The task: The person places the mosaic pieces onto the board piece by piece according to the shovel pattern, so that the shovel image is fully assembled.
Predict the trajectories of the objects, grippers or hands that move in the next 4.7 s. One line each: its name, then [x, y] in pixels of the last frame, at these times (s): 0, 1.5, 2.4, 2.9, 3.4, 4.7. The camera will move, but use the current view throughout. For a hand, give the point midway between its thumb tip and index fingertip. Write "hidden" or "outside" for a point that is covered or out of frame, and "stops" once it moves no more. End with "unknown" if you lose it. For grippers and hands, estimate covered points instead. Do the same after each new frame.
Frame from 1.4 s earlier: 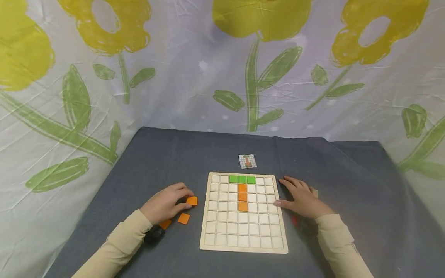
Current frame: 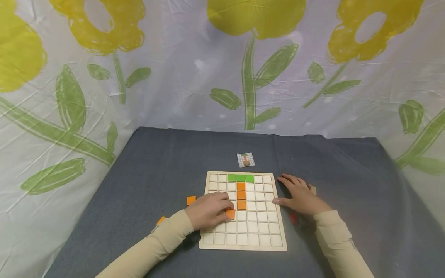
orange square tile: [161, 221] [161, 221] [161, 221] [164, 217] [186, 207] [241, 215]
left hand: [227, 214] [206, 203] [167, 222] [165, 218] [185, 207] [237, 216]

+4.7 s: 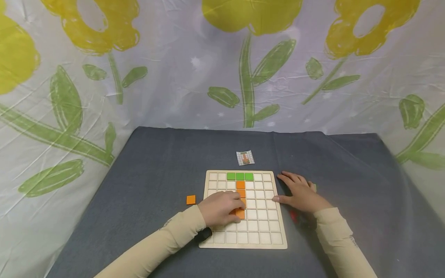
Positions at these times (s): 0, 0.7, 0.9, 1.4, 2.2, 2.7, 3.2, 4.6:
orange square tile: [191, 199] [191, 199] [191, 199] [191, 199] [191, 199] [191, 200] [194, 198] [248, 213]
left hand: [237, 214] [236, 214] [236, 214] [236, 210] [191, 195] [189, 200] [192, 198] [245, 213]

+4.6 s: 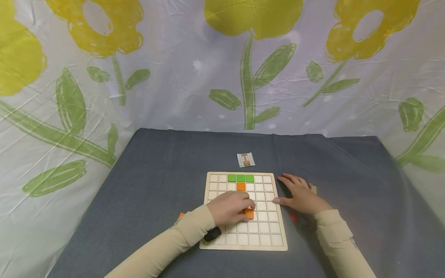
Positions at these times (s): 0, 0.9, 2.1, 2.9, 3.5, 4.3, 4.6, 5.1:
orange square tile: [181, 215] [181, 215] [181, 215] [183, 218] [198, 208] [230, 211] [235, 215] [243, 226]
left hand: [246, 214] [249, 216] [189, 204] [180, 218] [195, 209] [226, 211] [233, 218] [236, 227]

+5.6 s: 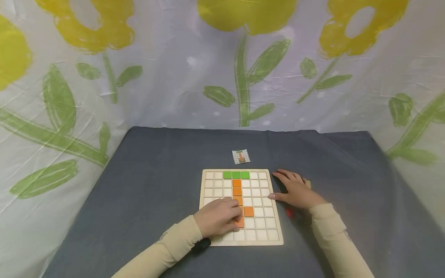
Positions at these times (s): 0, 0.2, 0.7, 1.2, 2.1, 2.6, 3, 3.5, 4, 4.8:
green square tile: hidden hidden hidden [305, 182] [307, 182] [300, 180] [280, 184] [256, 195] [238, 210] [229, 223]
left hand: [233, 224] [232, 225] [218, 192] [204, 187] [205, 195] stops

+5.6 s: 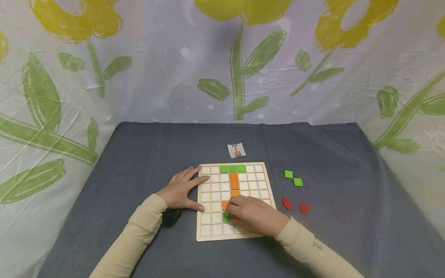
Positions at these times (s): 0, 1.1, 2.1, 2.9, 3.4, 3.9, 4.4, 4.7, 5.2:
green square tile: [298, 182] [298, 182] [298, 182] [274, 193] [256, 210] [249, 216] stops
right hand: [224, 218] [285, 184] [290, 182] [268, 195] [252, 212] [247, 217] [245, 217] [244, 217] [248, 209]

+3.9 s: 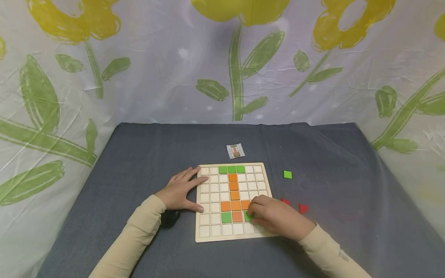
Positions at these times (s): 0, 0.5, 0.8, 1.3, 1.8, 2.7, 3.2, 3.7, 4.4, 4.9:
green square tile: [288, 175] [288, 175] [288, 175] [288, 175] [288, 175] [287, 175] [279, 177] [257, 193] [240, 225] [238, 229]
right hand: [246, 217] [244, 218] [243, 217] [247, 209] [279, 177] [282, 175] [274, 178] [255, 195] [239, 224] [238, 229]

